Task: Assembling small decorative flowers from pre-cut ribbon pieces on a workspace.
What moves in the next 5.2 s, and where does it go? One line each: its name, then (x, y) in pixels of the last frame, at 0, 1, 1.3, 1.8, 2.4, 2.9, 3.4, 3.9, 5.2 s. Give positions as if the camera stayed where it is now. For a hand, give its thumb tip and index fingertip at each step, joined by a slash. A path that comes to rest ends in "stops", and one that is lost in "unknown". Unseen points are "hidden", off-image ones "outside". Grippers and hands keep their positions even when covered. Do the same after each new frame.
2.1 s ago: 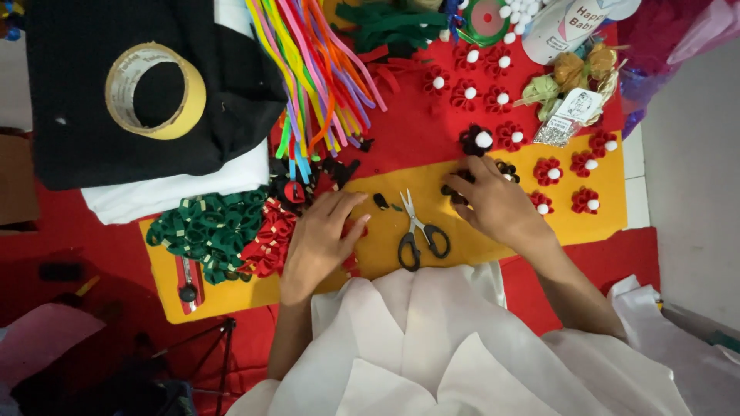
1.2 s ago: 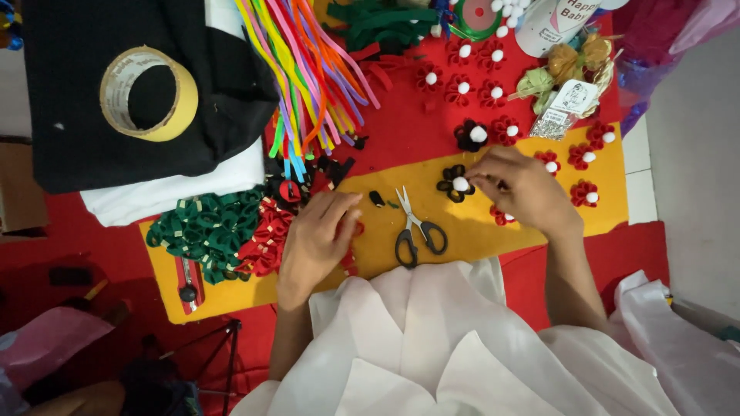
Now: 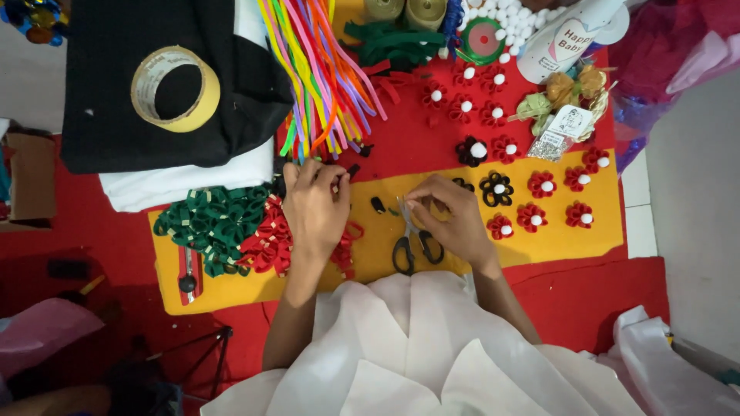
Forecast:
black ribbon loop petal: (336, 185) (363, 175) (379, 178) (394, 165) (380, 159) (380, 159) (380, 159) (380, 159) (381, 153)
black ribbon loop petal: hidden hidden hidden hidden hidden (294, 170) (342, 176) (362, 177) (387, 156)
left hand: (343, 174)/(341, 175) (359, 179)/(357, 180) (371, 180)/(373, 185) (370, 191)/(388, 156) (305, 185)/(318, 172) (326, 167)/(321, 164) (336, 172)/(331, 178) (352, 174)/(348, 183) (381, 165)/(376, 153)
right hand: (408, 198)/(404, 198) (392, 180)/(383, 170) (387, 179)/(379, 174) (404, 168)/(401, 163) (391, 160)/(387, 160) (408, 166)/(398, 154) (381, 190)/(378, 180) (371, 191)/(375, 189) (392, 165)/(392, 158)

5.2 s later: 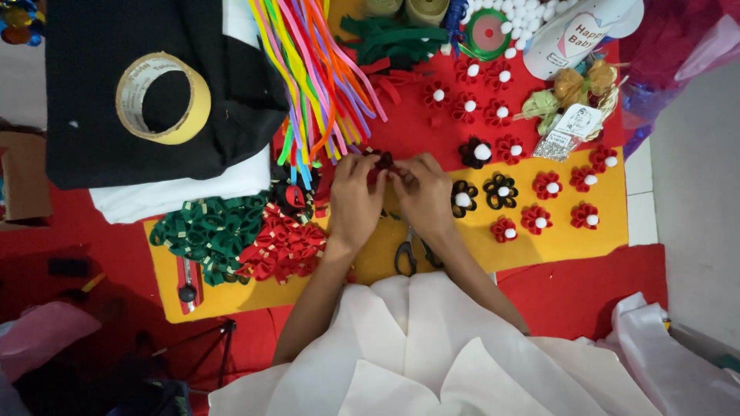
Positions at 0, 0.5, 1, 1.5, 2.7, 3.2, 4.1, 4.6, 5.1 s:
black ribbon loop petal: (388, 162) (399, 145) stops
black ribbon loop petal: hidden hidden hidden hidden hidden (305, 209) (360, 209) (384, 196) (416, 154)
left hand: (383, 170)/(377, 158) (357, 194)/(354, 176) (335, 220)/(332, 203) (341, 224)/(340, 220) (355, 207)/(347, 201) (296, 221)/(298, 212) (352, 207)/(355, 201) (368, 208)/(381, 186) (390, 179)/(394, 150)
right hand: (393, 170)/(394, 163) (401, 156)/(403, 154) (417, 164)/(409, 153) (385, 194)/(378, 189) (363, 205)/(357, 202) (375, 192)/(370, 192) (367, 206)/(365, 202) (393, 198)/(394, 196) (429, 154)/(428, 158)

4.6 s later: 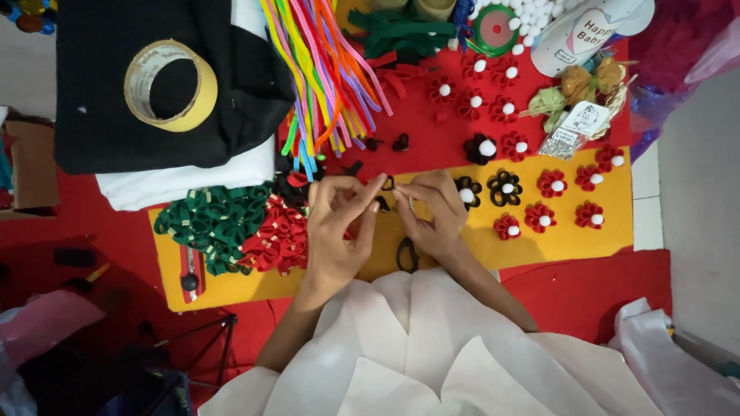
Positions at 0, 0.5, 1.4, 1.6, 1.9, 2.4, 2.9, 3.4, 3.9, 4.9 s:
black ribbon loop petal: (387, 183) (421, 143) (414, 136) stops
left hand: (371, 197)/(385, 173) (394, 170)/(398, 140) (399, 149)/(403, 130) (400, 149)/(403, 132) (400, 151)/(403, 131) (338, 171)/(351, 165) (316, 192)/(309, 184) (315, 189)/(313, 189) (295, 206)/(279, 195) (287, 185)/(288, 182)
right hand: (396, 188)/(397, 186) (433, 146)/(433, 149) (418, 145)/(418, 149) (415, 146)/(416, 149) (413, 152)/(413, 151) (409, 180)/(414, 180) (405, 200)/(408, 203) (403, 206)/(406, 208) (390, 212)/(393, 216) (387, 213)/(389, 217)

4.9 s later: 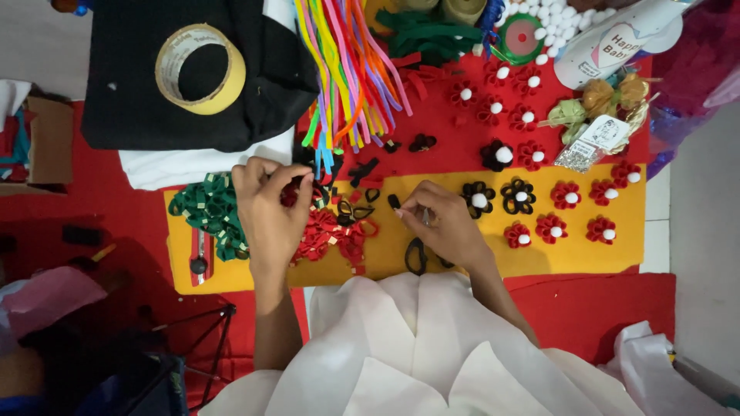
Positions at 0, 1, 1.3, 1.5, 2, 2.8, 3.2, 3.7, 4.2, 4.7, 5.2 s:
black ribbon loop petal: (317, 176) (359, 186) (381, 180) (433, 148) (413, 159) stops
black ribbon loop petal: hidden hidden hidden hidden hidden hidden hidden hidden hidden (313, 182) (382, 202)
left hand: (305, 176)/(307, 173) (352, 186)/(344, 187) (372, 180)/(367, 179) (383, 167)/(385, 167) (410, 177)/(404, 156) (415, 162)/(406, 140) (415, 163)/(410, 142) (379, 176)/(385, 171) (311, 190)/(302, 170) (313, 184)/(312, 179) (375, 204)/(383, 186)
right hand: (401, 211)/(402, 215) (388, 206)/(387, 193) (398, 186)/(393, 185) (443, 152)/(442, 154) (426, 155)/(426, 151) (439, 154)/(434, 130) (436, 152)/(431, 132) (446, 155)/(444, 144) (444, 177)/(440, 177) (446, 186)/(443, 188) (401, 196)/(389, 179)

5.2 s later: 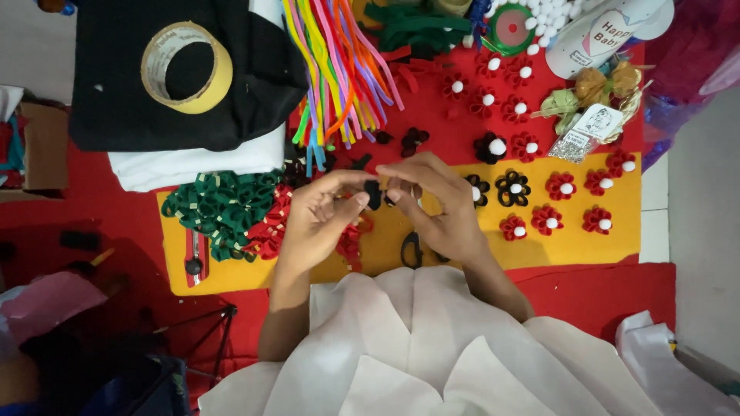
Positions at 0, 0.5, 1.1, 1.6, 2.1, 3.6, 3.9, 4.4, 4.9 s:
black ribbon loop petal: (372, 193) (391, 174) (394, 177) (423, 154) (436, 146) (423, 139) (425, 138) hidden hidden
left hand: (366, 195)/(373, 177) (383, 203)/(383, 174) (395, 179)/(395, 164) (405, 181)/(417, 142) (410, 154)/(410, 152) (411, 145)/(413, 127) (414, 154)/(415, 118) (321, 177)/(335, 174) (311, 188)/(319, 180)
right hand: (390, 186)/(377, 169) (397, 167)/(390, 161) (402, 183)/(405, 167) (430, 158)/(433, 152) (444, 146)/(446, 142) (431, 145)/(422, 128) (432, 147)/(424, 125) (451, 158)/(442, 148) (447, 176)/(442, 170)

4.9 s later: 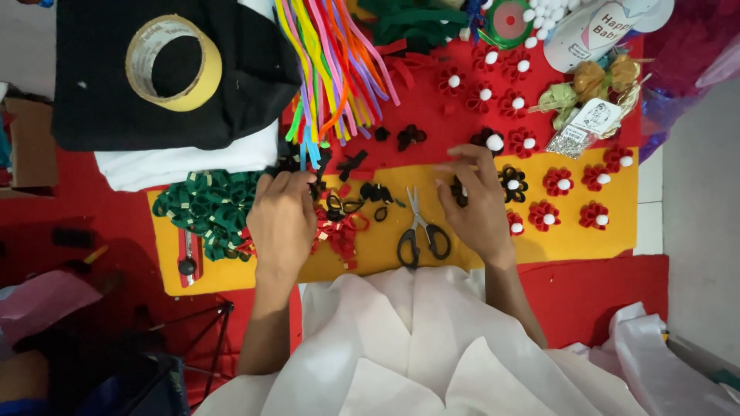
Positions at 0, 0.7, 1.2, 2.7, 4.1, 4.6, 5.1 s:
black ribbon loop petal: hidden hidden hidden (325, 180) (407, 197) (410, 177) (417, 157)
left hand: (304, 190)/(312, 182) (281, 182)/(287, 186) (304, 213)/(304, 195) (322, 184)/(318, 182) (402, 198)/(406, 195) (408, 179)/(409, 170) (393, 173)/(388, 146)
right hand: (442, 177)/(437, 171) (436, 180)/(433, 173) (434, 180)/(432, 174) (422, 182)/(417, 174) (407, 191)/(406, 185) (403, 181)/(416, 166) (414, 161)/(421, 155)

